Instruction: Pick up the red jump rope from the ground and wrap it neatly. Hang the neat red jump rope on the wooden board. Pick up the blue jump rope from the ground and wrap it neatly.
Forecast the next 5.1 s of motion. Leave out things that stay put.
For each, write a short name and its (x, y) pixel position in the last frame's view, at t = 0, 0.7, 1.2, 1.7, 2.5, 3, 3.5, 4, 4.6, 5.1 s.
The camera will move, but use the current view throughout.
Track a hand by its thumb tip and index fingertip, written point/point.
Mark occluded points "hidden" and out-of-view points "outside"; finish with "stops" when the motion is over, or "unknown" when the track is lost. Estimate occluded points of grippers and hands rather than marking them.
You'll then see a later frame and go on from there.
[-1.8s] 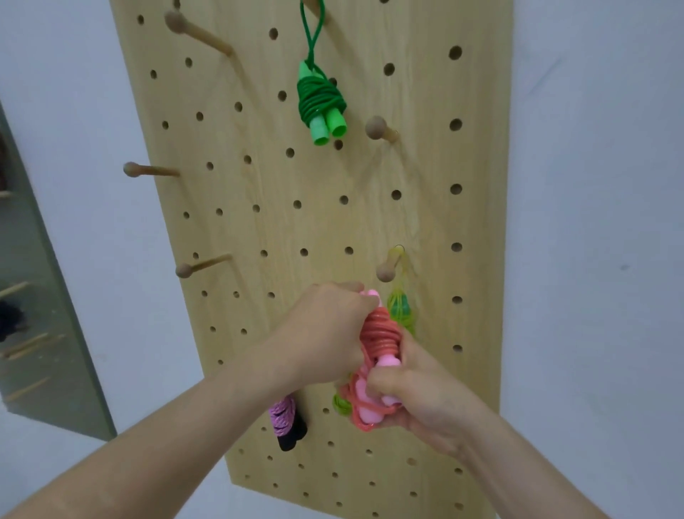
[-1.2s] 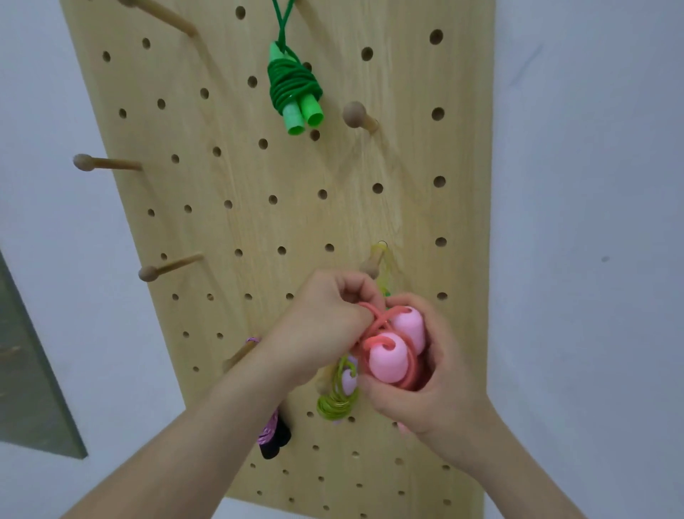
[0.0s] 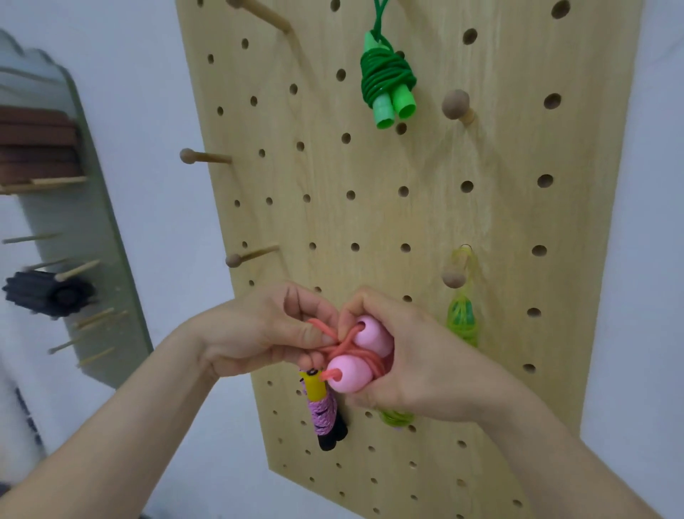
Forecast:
red jump rope with pink handles: (358, 354) (263, 349) (231, 343) (239, 311) (237, 298) (264, 291) (263, 286) (260, 287) hidden hidden
left hand: (342, 354)/(352, 343) (229, 319)/(238, 314) (211, 311)/(221, 303) (227, 272)/(235, 275) (224, 267)/(232, 260) (248, 264)/(255, 254) (240, 254)/(237, 249) (224, 250)/(219, 245) outside outside
right hand: (345, 396)/(347, 343) (228, 326)/(240, 318) (202, 312)/(205, 302) (233, 270)/(248, 260) (242, 257)/(233, 251) (265, 256)/(260, 251) (279, 251)/(276, 245) (296, 286)/(285, 269) outside outside

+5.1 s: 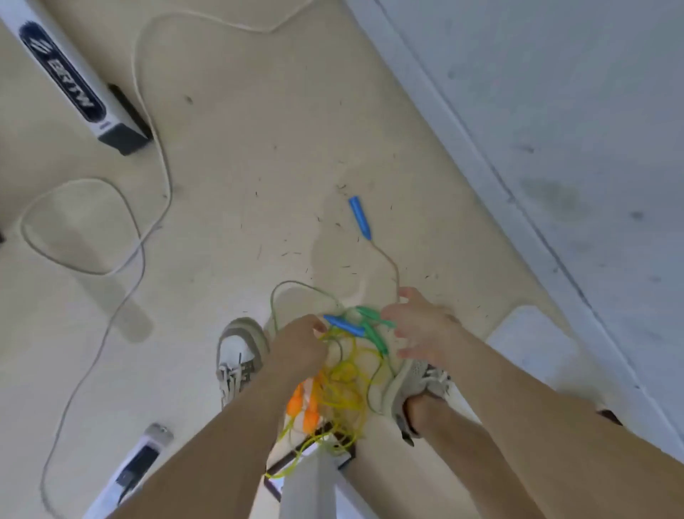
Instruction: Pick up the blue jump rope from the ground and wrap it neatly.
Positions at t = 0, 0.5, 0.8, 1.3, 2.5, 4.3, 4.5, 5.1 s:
jump rope with blue handles: (347, 324) (346, 299) (358, 234) (342, 299) (493, 201) hidden (313, 403) (437, 135)
tangle of yellow and green jump ropes: (340, 385) (346, 375) (369, 333) (458, 374) (528, 401) hidden hidden hidden
left hand: (319, 344)/(321, 325) (342, 319)/(340, 316) (362, 189)/(375, 204) (250, 146)/(266, 120) (477, 162)/(478, 219) unknown
right hand: (378, 314)/(396, 294) (331, 316)/(336, 300) (372, 222)/(378, 186) (510, 156)/(503, 132) (496, 169)/(488, 101) unknown

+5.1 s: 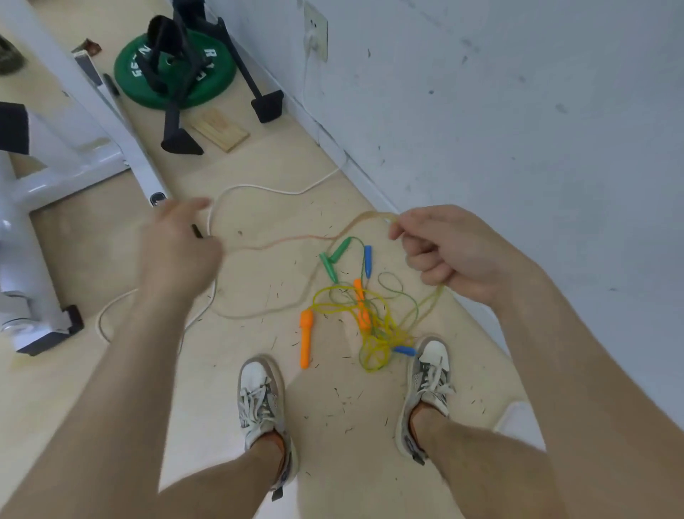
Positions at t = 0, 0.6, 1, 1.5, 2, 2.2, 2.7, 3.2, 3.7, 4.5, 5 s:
jump rope with blue handles: (358, 230) (327, 233) (436, 301) (477, 281) (375, 323) (355, 323) (370, 292) (364, 244) (359, 272) (347, 241) (354, 259)
left hand: (215, 237)/(222, 199) (45, 180)/(75, 195) (223, 216)/(233, 184) (325, 312)/(310, 338) (290, 200)/(297, 213) (251, 200)/(260, 208) (392, 283)/(386, 281) (382, 275)/(364, 240) (336, 246)/(330, 228) (307, 188)/(329, 198) (337, 271)/(351, 277)
right hand: (397, 220)/(397, 240) (424, 246)/(434, 276) (382, 201)/(390, 228) (479, 183)/(447, 203) (323, 225)/(320, 262) (307, 263)/(324, 283) (385, 204)/(386, 223) (342, 233)/(327, 244) (330, 255)/(326, 265) (328, 258)/(351, 273) (341, 293)/(361, 281)

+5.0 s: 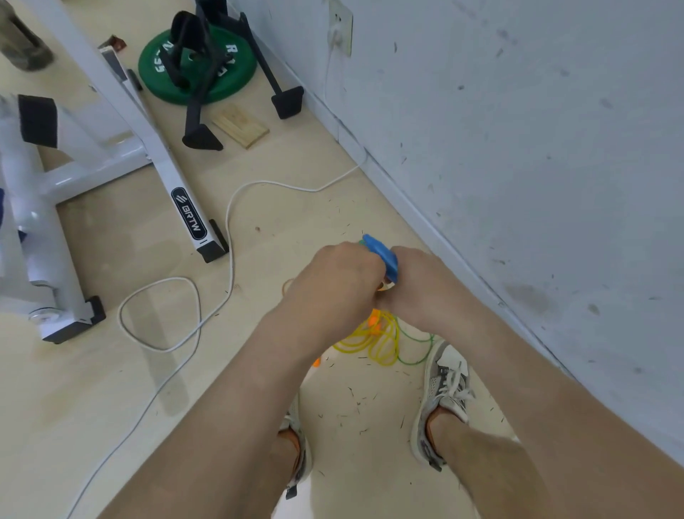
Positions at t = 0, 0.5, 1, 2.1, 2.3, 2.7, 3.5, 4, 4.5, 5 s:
jump rope with blue handles: (382, 259) (368, 292) (390, 247) (373, 302) (370, 315) (385, 255) (407, 286) (374, 324) (384, 268) (406, 243)
left hand: (364, 271)/(377, 278) (381, 288)/(378, 279) (371, 243)/(383, 255) (394, 275)/(362, 276) (400, 292)/(376, 290) (386, 231)/(391, 249) (406, 289)/(404, 286) (407, 291)/(397, 289) (375, 266)/(379, 273) (390, 269)/(400, 268)
right hand: (366, 294)/(388, 282) (350, 308)/(384, 319) (373, 275)/(407, 289) (374, 328)/(404, 320) (374, 368)/(398, 347) (374, 307)/(412, 297) (408, 320)/(421, 308) (388, 362)/(404, 347) (390, 319)/(411, 309) (407, 274)/(407, 268)

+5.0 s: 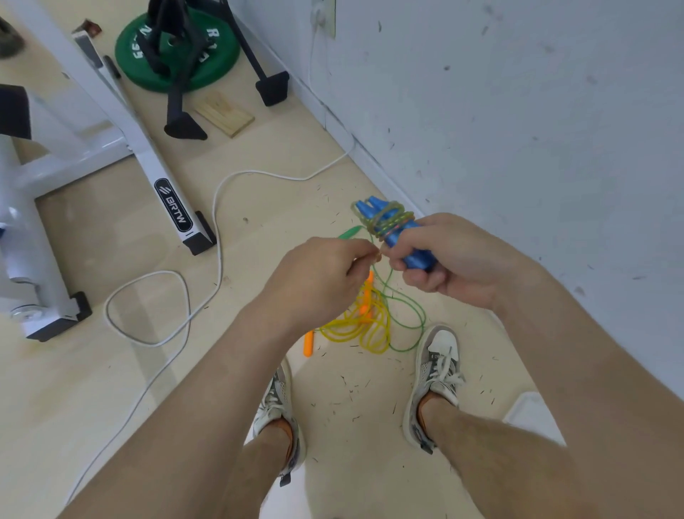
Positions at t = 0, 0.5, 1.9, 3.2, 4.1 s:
jump rope with blue handles: (390, 227) (383, 277) (380, 211) (337, 304) (340, 241)
left hand: (374, 254)/(385, 253) (380, 274)/(363, 276) (371, 245)/(371, 263) (358, 271)/(350, 277) (345, 210)/(333, 207)
right hand: (391, 259)/(391, 253) (389, 301)/(397, 295) (380, 259)/(391, 234) (362, 311)/(356, 297) (339, 222)/(319, 230)

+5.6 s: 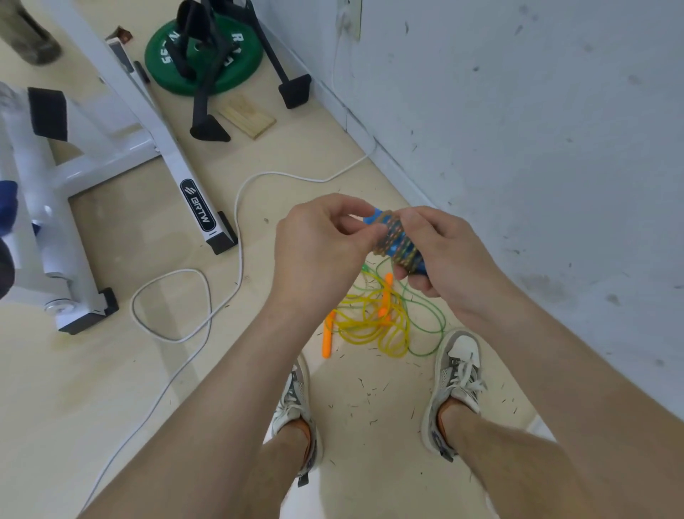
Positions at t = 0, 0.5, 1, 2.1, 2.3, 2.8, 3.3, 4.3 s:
jump rope with blue handles: (397, 240) (413, 224) (420, 222) (415, 217) (417, 220) (393, 339) (398, 286) (421, 294)
left hand: (383, 224)/(380, 214) (392, 226)/(401, 211) (400, 232)/(409, 211) (391, 239)/(405, 281) (410, 246)/(401, 283) (391, 316)/(365, 333) (391, 265)/(399, 267) (388, 301)/(402, 318)
right hand: (407, 214)/(385, 228) (428, 195)/(410, 216) (427, 201)/(407, 222) (415, 192)/(412, 211) (425, 195)/(431, 220) (367, 282)/(384, 326) (399, 229)/(398, 269) (395, 230)/(416, 287)

